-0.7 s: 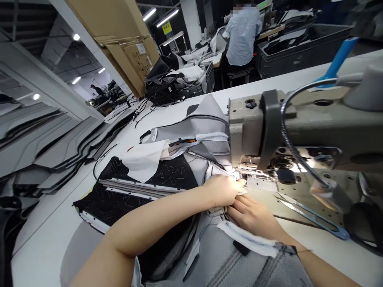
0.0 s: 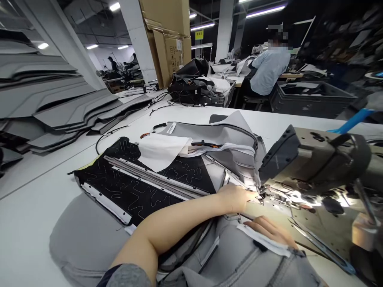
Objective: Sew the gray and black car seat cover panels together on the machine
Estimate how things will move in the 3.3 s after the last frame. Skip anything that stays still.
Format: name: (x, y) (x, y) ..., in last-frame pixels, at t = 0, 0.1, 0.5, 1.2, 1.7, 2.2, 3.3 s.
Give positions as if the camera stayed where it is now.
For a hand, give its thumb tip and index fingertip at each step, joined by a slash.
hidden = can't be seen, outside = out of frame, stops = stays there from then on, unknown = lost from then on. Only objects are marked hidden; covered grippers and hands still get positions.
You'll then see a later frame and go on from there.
gray and black car seat cover: (177, 199) (175, 201) (156, 186) (158, 192) (153, 194) (154, 192) (158, 189)
left hand: (242, 203)/(254, 196) (230, 200)/(243, 195) (200, 206)/(201, 199) (176, 167)/(182, 173) (176, 166)/(180, 168) (175, 163)/(174, 167) (176, 162)/(172, 167)
right hand: (253, 229)/(241, 226) (253, 231)/(243, 229) (225, 185)/(218, 176) (217, 176)/(217, 177) (194, 174)/(203, 183) (197, 176)/(207, 184) (200, 173)/(204, 182)

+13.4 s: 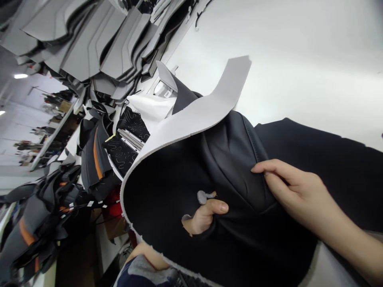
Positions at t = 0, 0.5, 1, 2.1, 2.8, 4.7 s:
gray and black car seat cover: (200, 175) (201, 174) (197, 176) (206, 170) (203, 172) (206, 131)

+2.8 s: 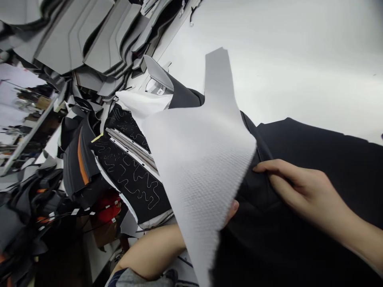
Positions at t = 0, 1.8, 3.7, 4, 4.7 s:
gray and black car seat cover: (203, 175) (210, 131) (213, 132) (267, 115) (265, 121)
left hand: (238, 203)/(238, 194) (301, 38)/(294, 61) outside outside outside

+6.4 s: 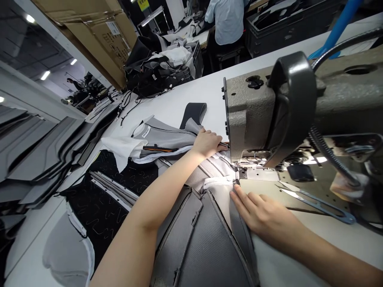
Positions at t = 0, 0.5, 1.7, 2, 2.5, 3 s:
gray and black car seat cover: (168, 203) (173, 212) (164, 210) (163, 212) (157, 216) (135, 235)
right hand: (251, 208)/(233, 193) (265, 233)/(243, 215) (265, 232)/(239, 217) unknown

